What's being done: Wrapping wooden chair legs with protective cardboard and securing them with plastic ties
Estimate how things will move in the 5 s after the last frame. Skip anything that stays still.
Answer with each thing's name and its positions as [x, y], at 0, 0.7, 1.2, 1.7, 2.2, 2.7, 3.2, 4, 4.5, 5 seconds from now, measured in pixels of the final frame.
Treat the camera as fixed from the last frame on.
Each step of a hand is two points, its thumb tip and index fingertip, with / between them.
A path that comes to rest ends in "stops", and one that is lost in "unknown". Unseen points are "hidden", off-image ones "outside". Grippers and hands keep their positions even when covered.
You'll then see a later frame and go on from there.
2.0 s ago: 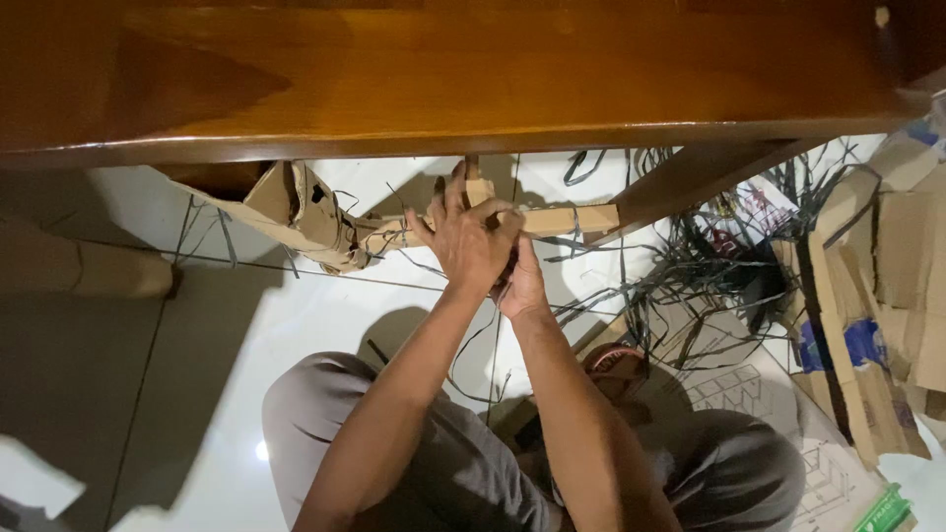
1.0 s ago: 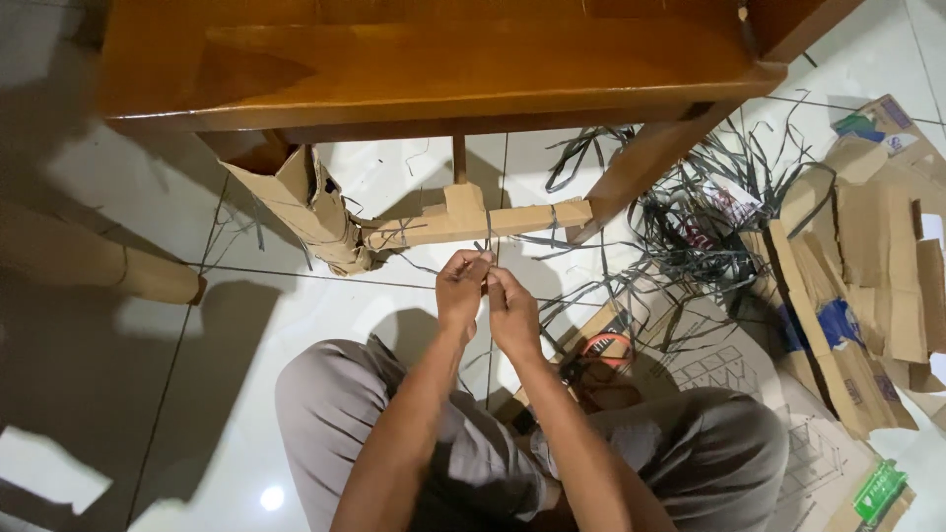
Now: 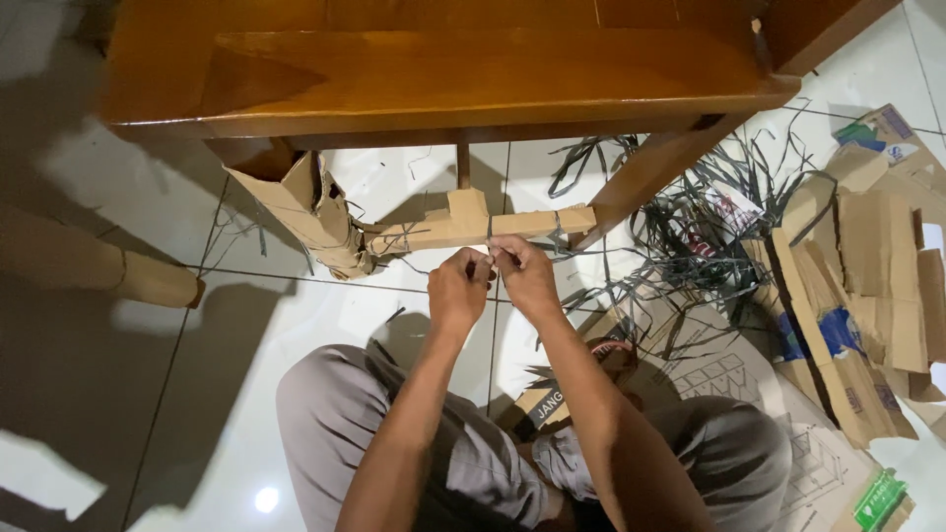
black plastic tie: [491, 248] [493, 238] [501, 234] [501, 220] [496, 212] [499, 214] [494, 217] [497, 234] [493, 238] [495, 225]
left hand: [483, 261]/[488, 266] [484, 241]/[484, 236] [504, 231]/[500, 242] [500, 202]/[510, 200] [477, 183]/[491, 181] [484, 186]/[500, 179] [490, 185]/[483, 165] [507, 244]/[510, 236] [478, 262]/[481, 253] [482, 216]/[484, 227]
right hand: [497, 252]/[489, 242] [503, 256]/[499, 251] [509, 256]/[500, 236] [505, 229]/[502, 217] [501, 235]/[497, 220] [502, 236]/[500, 222] [507, 254]/[501, 219] [491, 255]/[494, 213] [495, 253]/[496, 213] [510, 254]/[523, 230]

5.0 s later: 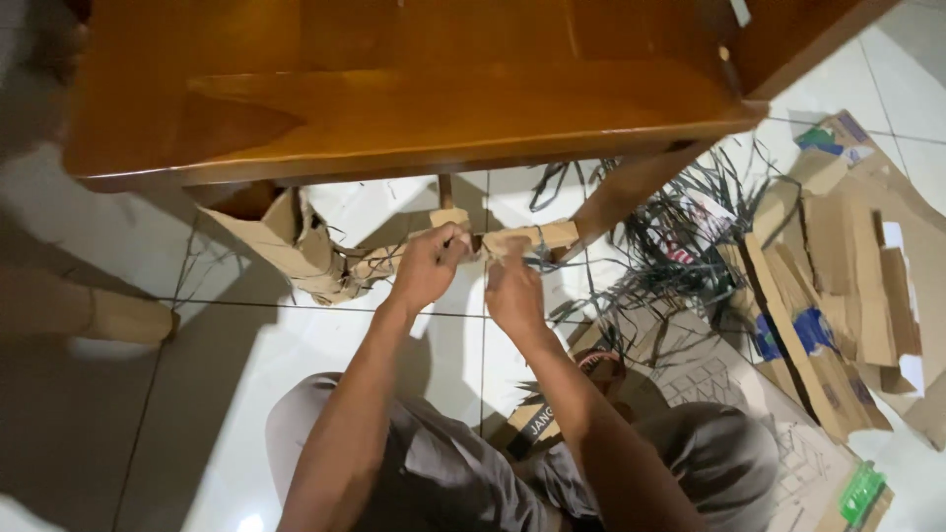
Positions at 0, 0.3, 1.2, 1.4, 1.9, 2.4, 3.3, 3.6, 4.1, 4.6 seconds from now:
left hand: [464, 239]/[467, 249] [474, 250]/[472, 258] [475, 231]/[480, 253] [471, 230]/[478, 251] [471, 230]/[482, 245] [463, 253]/[462, 258] [481, 210]/[484, 224] [469, 200]/[477, 218] [466, 193]/[475, 207] [472, 201]/[473, 219]
right hand: [493, 275]/[505, 250] [492, 253]/[483, 242] [488, 259]/[477, 257] [487, 253]/[481, 252] [482, 259]/[478, 253] [494, 253]/[485, 248] [491, 285]/[480, 264] [487, 274]/[479, 278] [489, 282]/[482, 285] [490, 285]/[482, 287]

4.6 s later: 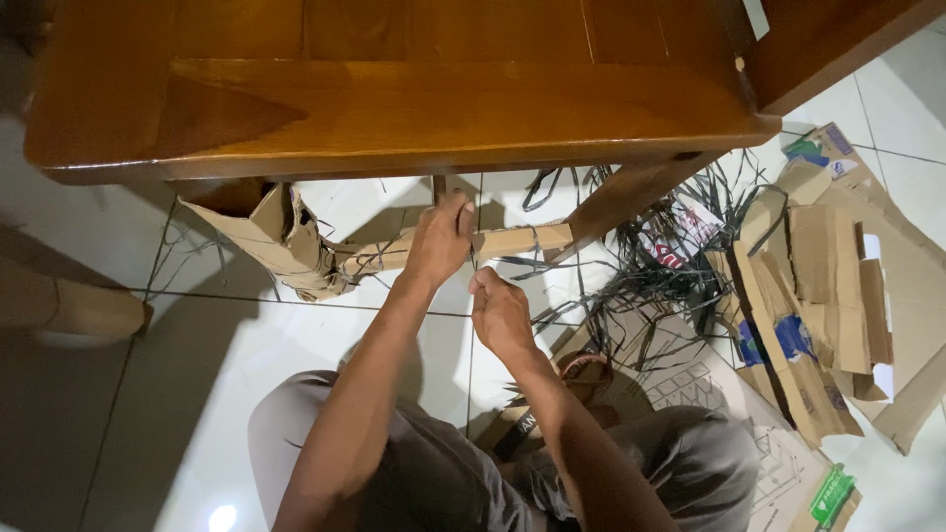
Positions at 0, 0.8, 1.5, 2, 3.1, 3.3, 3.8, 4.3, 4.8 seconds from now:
left hand: [468, 201]/[467, 219] [474, 205]/[471, 224] [476, 207]/[473, 225] [471, 203]/[472, 215] [470, 237]/[448, 233] [482, 231]/[446, 220] [460, 232]/[436, 210] [452, 224]/[427, 228] [449, 216]/[447, 208]
right hand: [482, 288]/[474, 289] [477, 293]/[471, 294] [476, 267]/[469, 254] [467, 257]/[469, 259] [473, 264]/[474, 269] [477, 264]/[478, 271] [473, 263]/[473, 270] [473, 264]/[469, 266] [472, 264]/[468, 263]

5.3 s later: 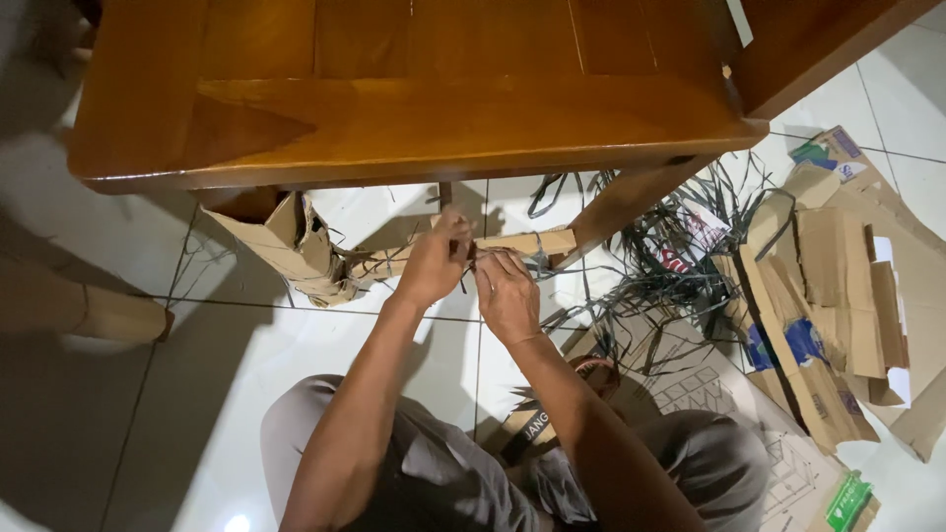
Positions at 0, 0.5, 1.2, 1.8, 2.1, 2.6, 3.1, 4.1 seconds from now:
left hand: [466, 240]/[470, 215] [477, 241]/[478, 238] [471, 247]/[464, 229] [467, 254]/[461, 225] [465, 252]/[460, 227] [461, 253]/[463, 248] [469, 255]/[462, 259] [467, 252]/[458, 243]
right hand: [477, 265]/[476, 273] [476, 264]/[474, 268] [483, 253]/[480, 244] [479, 246]/[476, 245] [475, 253]/[471, 247] [482, 252]/[474, 246] [480, 248]/[476, 247] [490, 291]/[481, 292]

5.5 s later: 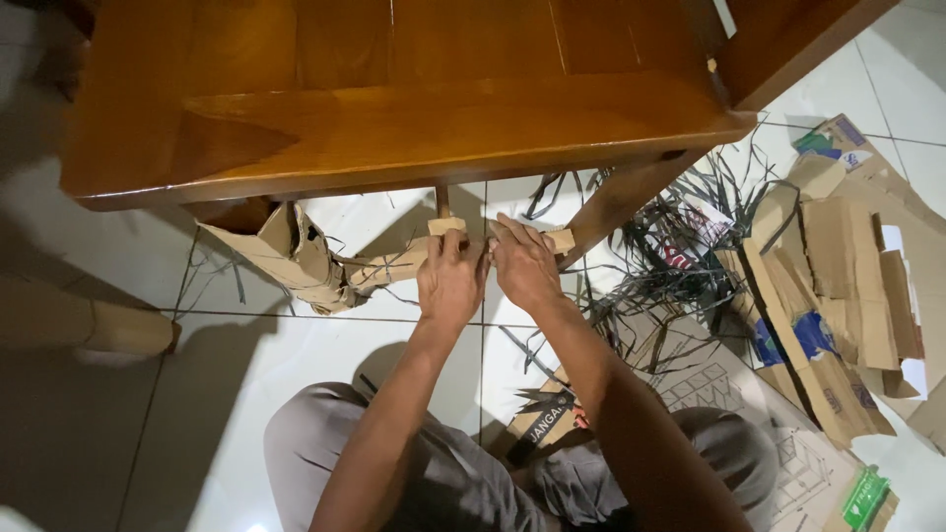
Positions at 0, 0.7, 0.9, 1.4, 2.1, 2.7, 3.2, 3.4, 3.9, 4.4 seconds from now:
long creased brown cardboard piece: [788, 337] [788, 337] [788, 337] [788, 337] [751, 329] [685, 321] [652, 353] [648, 338] [578, 306] [586, 237]
left hand: [487, 256]/[478, 255] [506, 292]/[491, 243] [538, 320]/[538, 283] [678, 404]/[689, 398] [772, 418]/[768, 412] [771, 363]/[761, 352] [650, 366]/[653, 369] [635, 362]/[639, 363] [578, 342]/[590, 316] [568, 291]/[570, 281]
right hand: [494, 244]/[493, 226] [583, 357]/[576, 346] [587, 349]/[582, 340] [734, 375]/[726, 365] [855, 441]/[849, 432] [844, 455]/[799, 448] [831, 424]/[812, 405] [791, 391]/[779, 370] [659, 354]/[666, 350] [672, 274]/[704, 247]

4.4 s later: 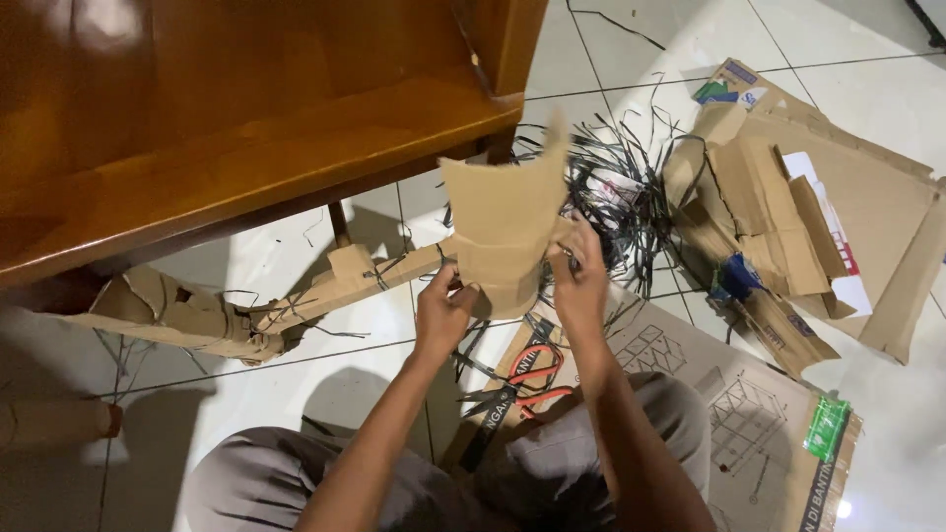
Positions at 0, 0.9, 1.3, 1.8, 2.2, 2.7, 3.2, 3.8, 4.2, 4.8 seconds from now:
varnished wooden chair: [281, 133] [281, 133] [297, 148] [270, 113] [233, 122] [226, 152] [223, 175] [199, 191] stops
long creased brown cardboard piece: [506, 229] [493, 215] [500, 209] [450, 222] [437, 227] [432, 274] [417, 284] [417, 295] [419, 296] [442, 302]
left hand: [473, 286]/[473, 275] [374, 311]/[357, 307] [327, 308]/[297, 304] [272, 286]/[250, 288] [380, 303]/[346, 270] [422, 317]/[380, 288] [439, 329]/[385, 302] [395, 364]/[370, 317] [378, 349]/[346, 325] [413, 357]/[372, 334]
right hand: [550, 248]/[576, 216] [458, 215]/[480, 183] [462, 213]/[484, 181] [405, 224]/[437, 197] [385, 232]/[421, 205] [352, 302]/[408, 266] [346, 337]/[400, 246] [372, 340]/[400, 273] [378, 334]/[404, 264] [418, 312]/[434, 281]

